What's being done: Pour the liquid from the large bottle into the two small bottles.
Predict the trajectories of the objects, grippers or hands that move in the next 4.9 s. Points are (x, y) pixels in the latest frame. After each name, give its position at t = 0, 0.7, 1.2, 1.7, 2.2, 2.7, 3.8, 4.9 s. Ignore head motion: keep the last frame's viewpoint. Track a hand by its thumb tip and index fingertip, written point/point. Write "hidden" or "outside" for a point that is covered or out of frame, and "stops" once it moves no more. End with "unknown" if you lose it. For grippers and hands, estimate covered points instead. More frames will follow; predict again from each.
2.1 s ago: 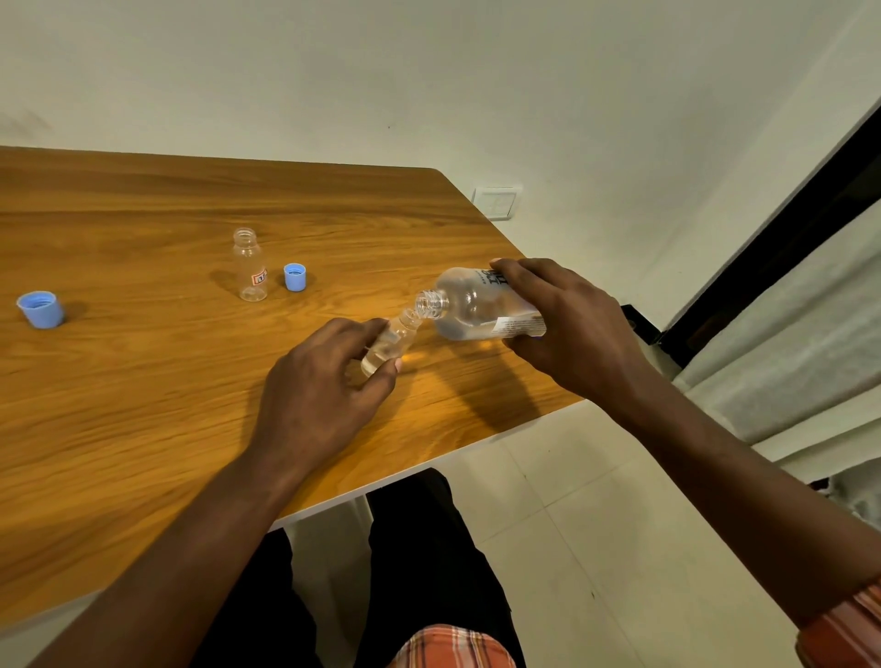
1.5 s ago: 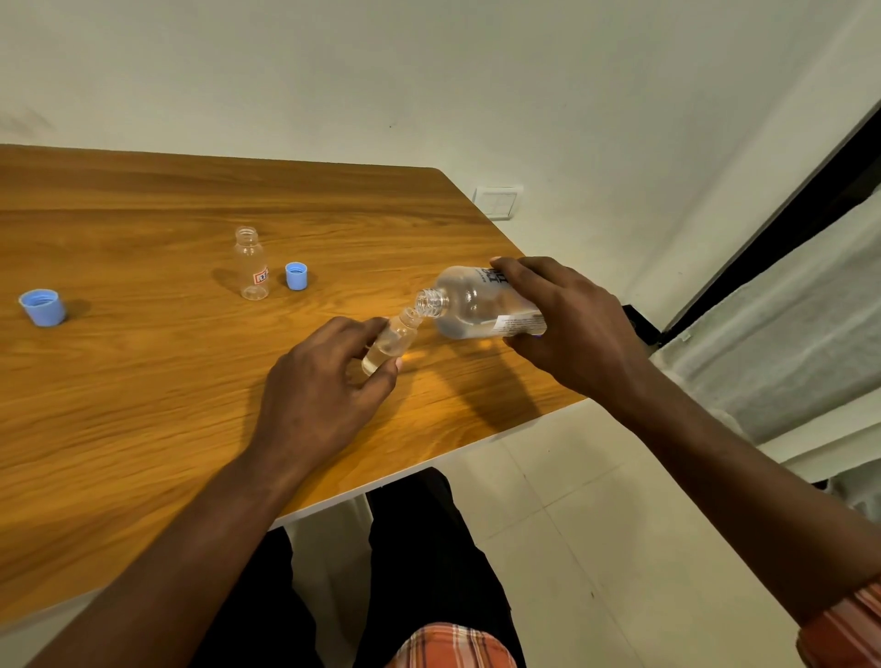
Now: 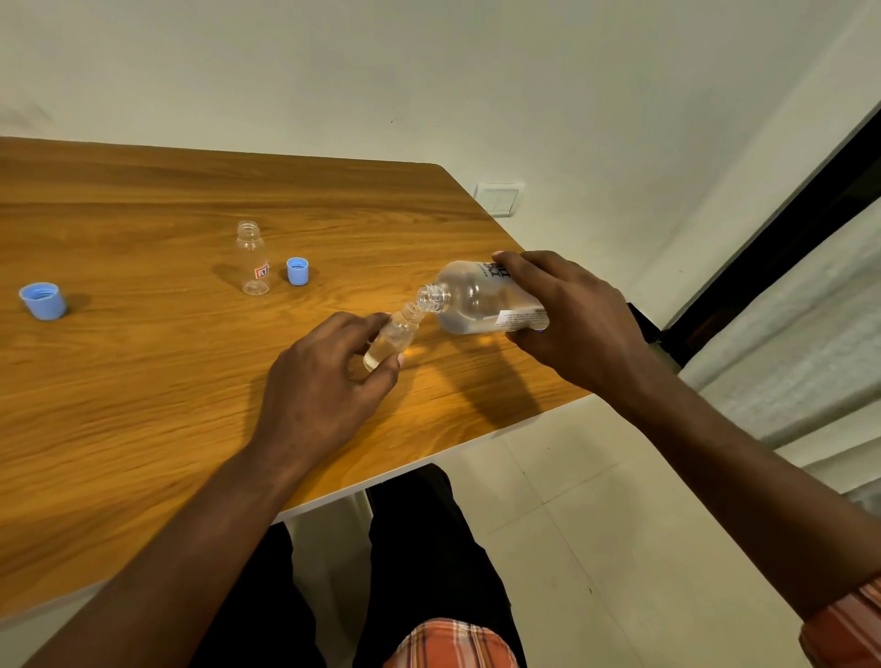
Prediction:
large clear plastic bottle: (486, 298) (485, 297) (484, 297) (480, 301) (478, 308) (517, 300) stops
left hand: (400, 353)/(395, 314) (400, 354)/(395, 314) (401, 354)/(396, 314) (399, 353)/(397, 313) (403, 348)/(396, 312) (401, 350)/(393, 316) (404, 353)/(393, 317) (327, 360)/(319, 322)
right hand: (509, 327)/(499, 253) (509, 327)/(499, 253) (509, 327)/(498, 251) (500, 334)/(497, 259) (470, 351)/(502, 279) (477, 327)/(531, 291) (468, 333)/(532, 287) (417, 375)/(439, 351)

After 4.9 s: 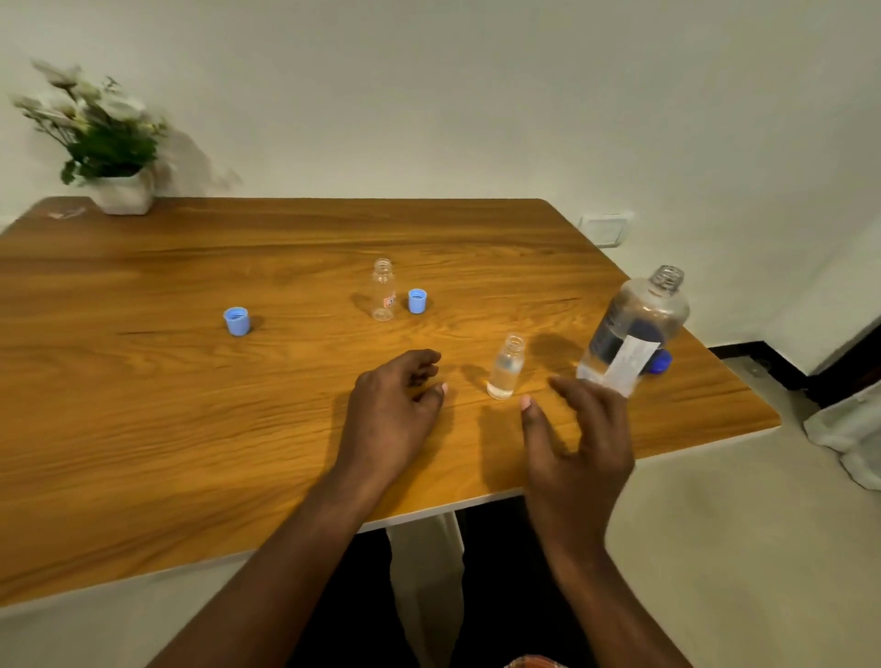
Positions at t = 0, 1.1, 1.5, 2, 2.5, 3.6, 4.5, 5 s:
large clear plastic bottle: (632, 335) (632, 335) (632, 335) (632, 335) (632, 335) (632, 335) (634, 336) (649, 340)
small clear bottle with red label: (384, 291) (380, 285) (374, 290) (398, 350) (462, 397) (557, 392) (574, 391) (573, 389)
left hand: (443, 383)/(438, 348) (356, 310)/(349, 285) (362, 313)/(353, 288) (386, 371)/(382, 341) (457, 421)/(447, 387) (558, 417)/(543, 379) (573, 414)/(559, 372) (573, 415)/(558, 372)
right hand: (528, 403)/(551, 381) (372, 303)/(385, 292) (371, 308)/(381, 294) (384, 368)/(401, 349) (453, 414)/(479, 384) (613, 397)/(624, 382) (590, 356)/(653, 317) (606, 363)/(671, 313)

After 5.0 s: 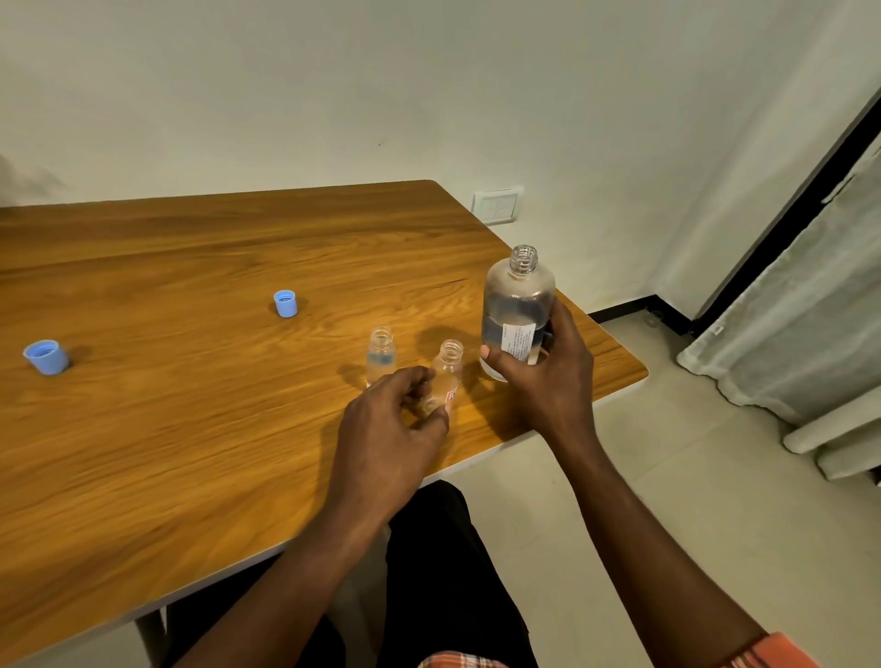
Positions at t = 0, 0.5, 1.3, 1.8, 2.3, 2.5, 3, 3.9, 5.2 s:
large clear plastic bottle: (516, 315) (516, 334) (518, 330) (522, 327) (522, 324) stops
right hand: (479, 344)/(535, 285) (507, 373)/(531, 299) (529, 362)/(529, 291) (538, 356)/(533, 286) (541, 351)/(532, 282) (542, 348)/(533, 280) stops

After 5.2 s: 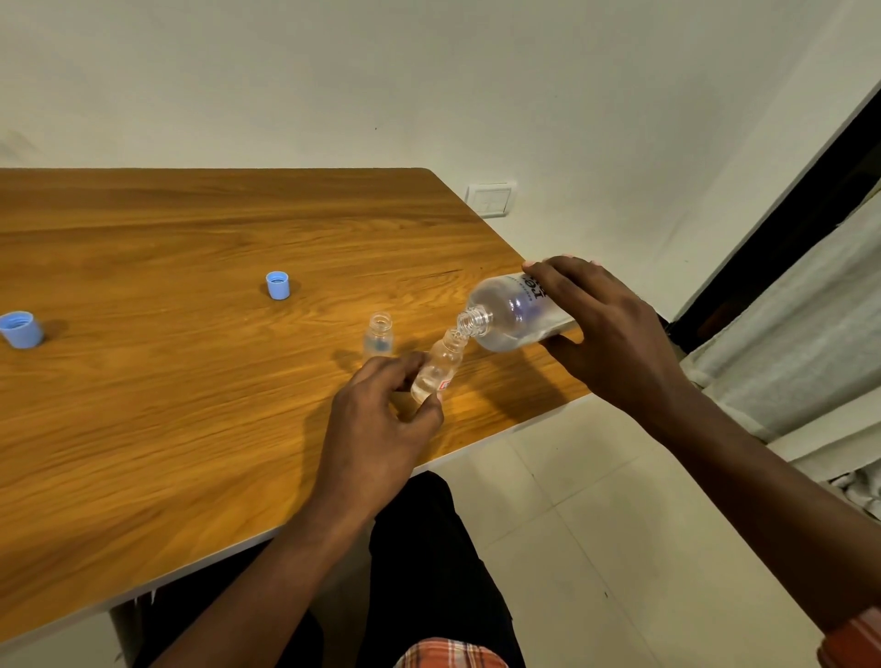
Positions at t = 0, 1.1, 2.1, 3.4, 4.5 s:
right hand: (544, 335)/(533, 269) (542, 332)/(530, 266) (543, 330)/(530, 266) (542, 328)/(529, 262) (522, 355)/(525, 281)

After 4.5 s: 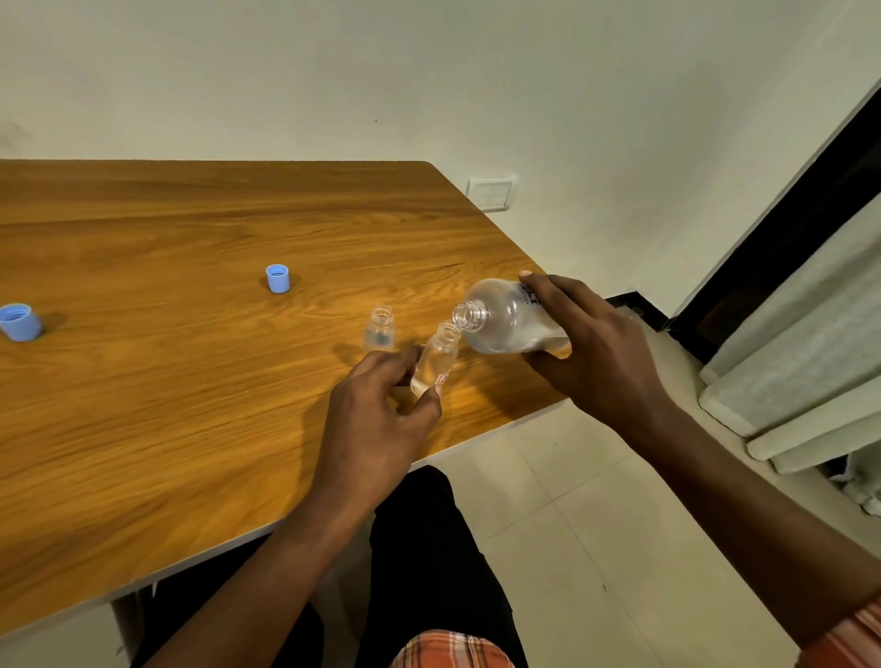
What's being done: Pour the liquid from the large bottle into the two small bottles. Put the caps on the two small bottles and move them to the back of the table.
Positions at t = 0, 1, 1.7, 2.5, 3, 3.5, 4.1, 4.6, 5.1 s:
large clear plastic bottle: (513, 317) (529, 290) stops
small clear bottle with red label: (435, 361) (432, 356) (426, 353) (422, 344) (418, 327) (395, 293) (385, 291) stops
left hand: (439, 390)/(442, 349) (440, 383)/(431, 344) (438, 381)/(426, 345) (410, 373)/(400, 337) (406, 376)/(392, 346) (393, 373)/(393, 355) (390, 375)/(387, 356) (377, 377)/(380, 356) (323, 397)/(318, 379)
right hand: (525, 350)/(528, 275) (490, 314)/(546, 270) (507, 332)/(549, 303) (409, 364)/(417, 331) (405, 339)/(415, 311) (386, 307)/(389, 288) (378, 309)/(393, 274) (400, 342)/(434, 295) (361, 416)/(379, 377)

